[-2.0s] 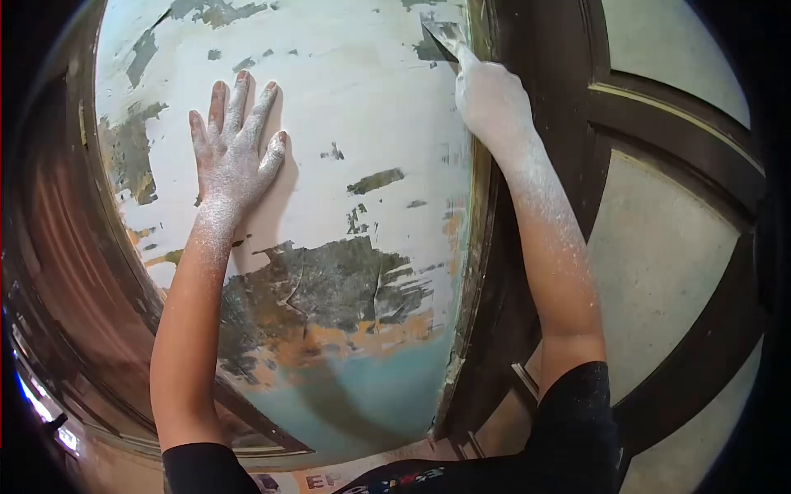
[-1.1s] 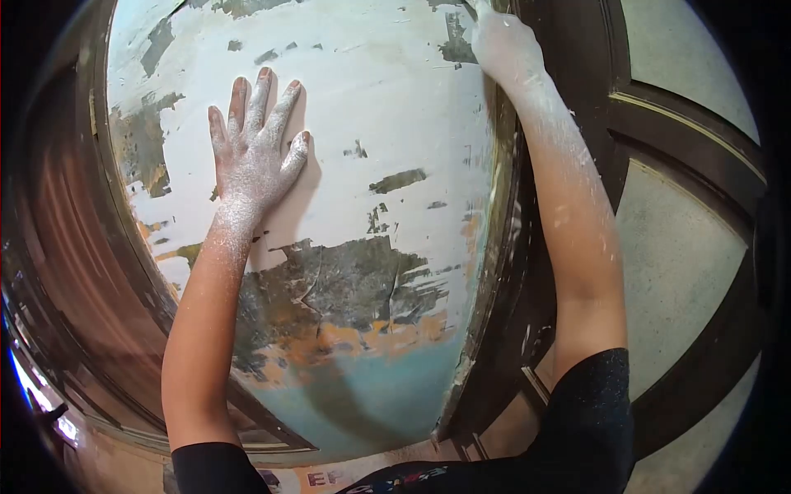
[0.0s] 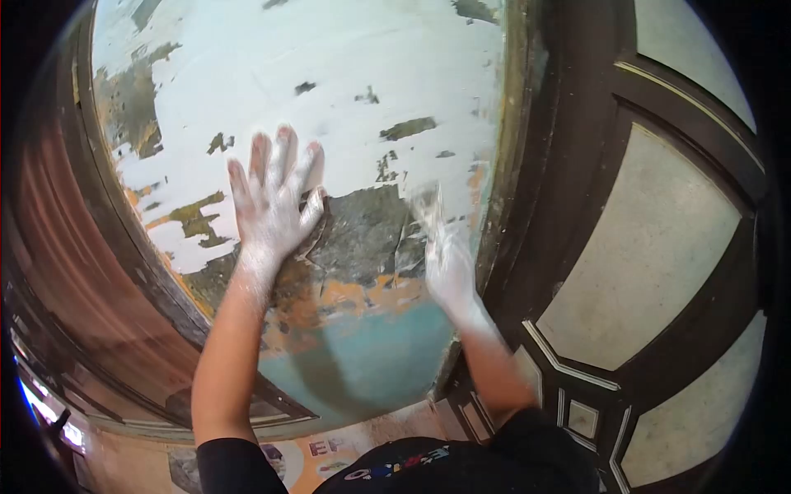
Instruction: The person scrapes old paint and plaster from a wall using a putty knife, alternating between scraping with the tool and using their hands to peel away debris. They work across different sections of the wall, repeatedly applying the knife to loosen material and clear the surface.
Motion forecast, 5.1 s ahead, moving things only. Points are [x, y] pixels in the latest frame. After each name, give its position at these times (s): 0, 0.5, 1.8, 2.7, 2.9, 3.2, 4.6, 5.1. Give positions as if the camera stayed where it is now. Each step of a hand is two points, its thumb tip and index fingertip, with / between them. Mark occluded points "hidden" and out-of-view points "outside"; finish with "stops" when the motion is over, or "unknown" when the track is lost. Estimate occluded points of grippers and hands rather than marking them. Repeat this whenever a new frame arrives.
putty knife with yellow handle: [433, 222] [407, 299] [395, 375] [412, 313] [413, 318] [411, 318] [414, 299] [416, 308]
left hand: [313, 189]/[310, 141] [308, 259]/[304, 225] [304, 330]/[293, 306] [347, 295]/[335, 263] stops
right hand: [431, 243]/[438, 200] [410, 310]/[414, 288] [399, 369]/[399, 367] [411, 318]/[409, 330] [411, 319]/[408, 331] [410, 320]/[404, 330] [413, 302]/[404, 309] [414, 308]/[406, 320]

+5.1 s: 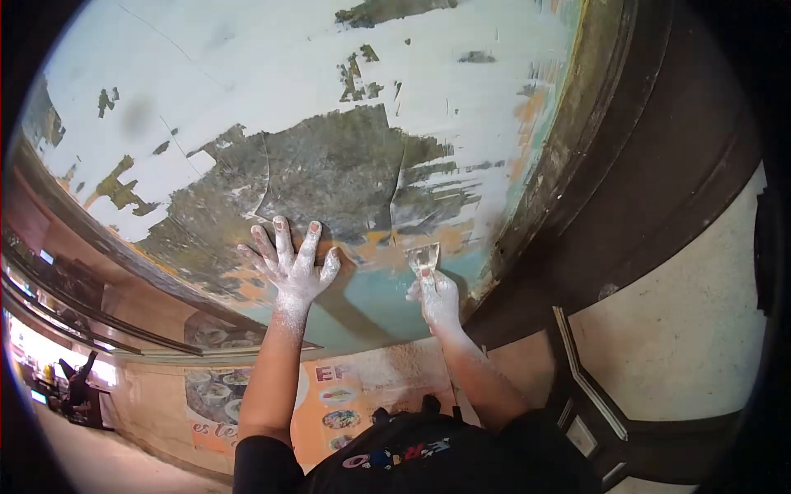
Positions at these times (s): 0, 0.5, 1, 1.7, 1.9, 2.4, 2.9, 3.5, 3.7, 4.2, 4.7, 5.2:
putty knife with yellow handle: [425, 266] [423, 236] [457, 228] [441, 218] [428, 220] [414, 225] [384, 315] outside hidden hidden hidden hidden
right hand: [422, 266]/[411, 279] [421, 246]/[410, 258] [463, 238]/[470, 241] [449, 225]/[471, 225] [439, 224]/[464, 226] [424, 227]/[446, 224] [393, 325]/[399, 312] outside unknown

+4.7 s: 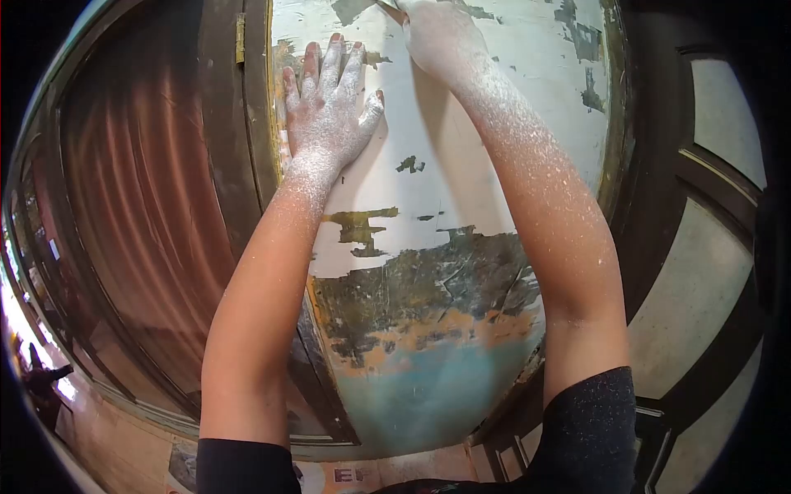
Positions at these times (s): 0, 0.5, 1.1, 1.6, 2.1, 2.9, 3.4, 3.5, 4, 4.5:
putty knife with yellow handle: [393, 10] [392, 9] [391, 8] [416, 45] [462, 176] [351, 183] [381, 149] [377, 155] [383, 174] [395, 159]
right hand: [404, 13]/outside outside [421, 19]/[411, 4] [447, 66]/[425, 39] [481, 215]/[479, 172] [494, 131]/[493, 93] [494, 134]/[493, 97] [494, 135]/[492, 98] [496, 158]/[500, 119] unknown

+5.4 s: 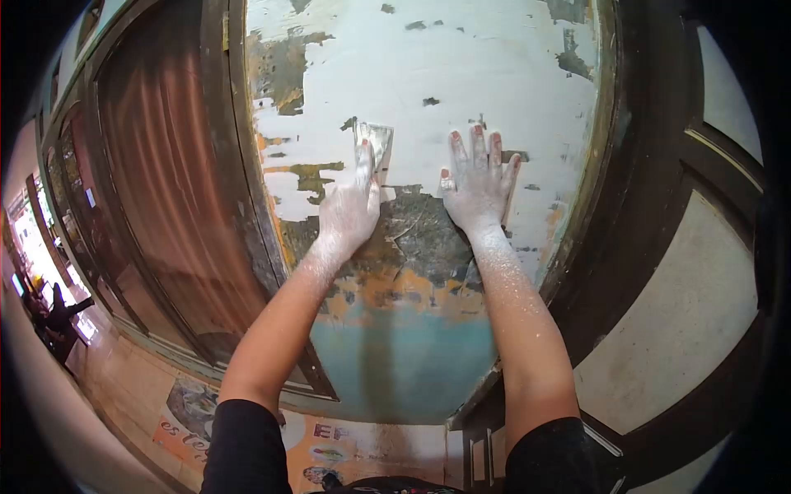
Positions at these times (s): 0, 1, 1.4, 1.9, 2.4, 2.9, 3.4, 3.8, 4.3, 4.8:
putty knife with yellow handle: [371, 151] [396, 173] [388, 116] [374, 86] [329, 107] [257, 103] [265, 90] [261, 78] [264, 59] [282, 58]
left hand: [371, 185]/[359, 142] [398, 206]/[382, 165] [392, 147]/[376, 107] [378, 116]/[364, 88] [324, 135]/[323, 101] [237, 123]/[254, 97] [241, 103]/[266, 82] [238, 92]/[264, 69] [251, 95]/[258, 56] [278, 81]/[275, 51]

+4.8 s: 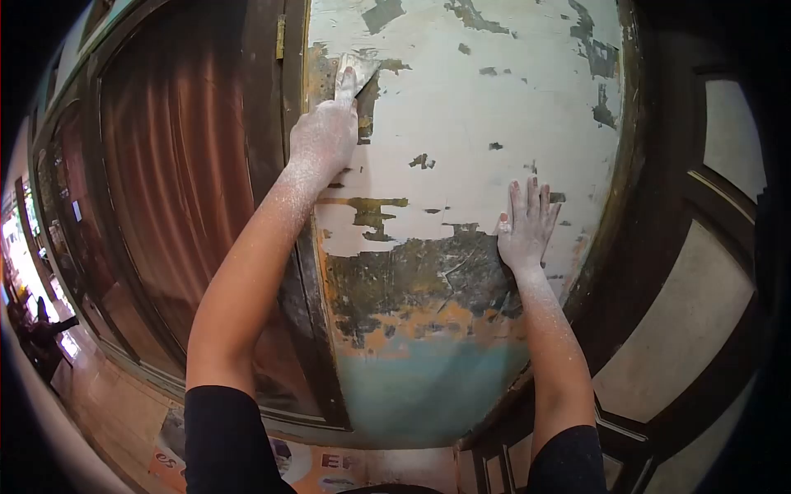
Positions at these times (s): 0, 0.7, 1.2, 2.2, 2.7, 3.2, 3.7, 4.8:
putty knife with yellow handle: [353, 79] [360, 57] [385, 66] [404, 51] [409, 28] [406, 7] [427, 43] [457, 87]
left hand: [349, 104]/[345, 70] [357, 80]/[352, 49] [382, 83]/[373, 52] [400, 75]/[392, 38] [409, 44]/[399, 15] [404, 22]/[394, 13] [420, 60]/[417, 33] [448, 106]/[448, 74]
right hand: [505, 215]/[513, 182] [530, 140]/[540, 106] unknown

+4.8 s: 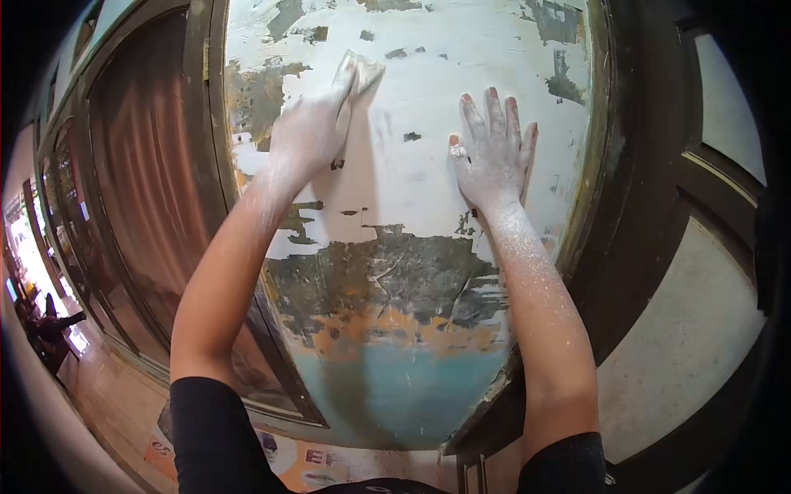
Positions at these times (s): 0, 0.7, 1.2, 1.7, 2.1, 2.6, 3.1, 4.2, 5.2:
putty knife with yellow handle: [356, 79] [325, 132] [355, 137] [407, 142] [415, 93] [402, 53] [414, 38] [341, 33] [284, 70]
left hand: [343, 101]/[347, 67] [304, 158]/[328, 124] [342, 164]/[341, 121] [372, 161]/[375, 114] [328, 134]/[325, 90] stops

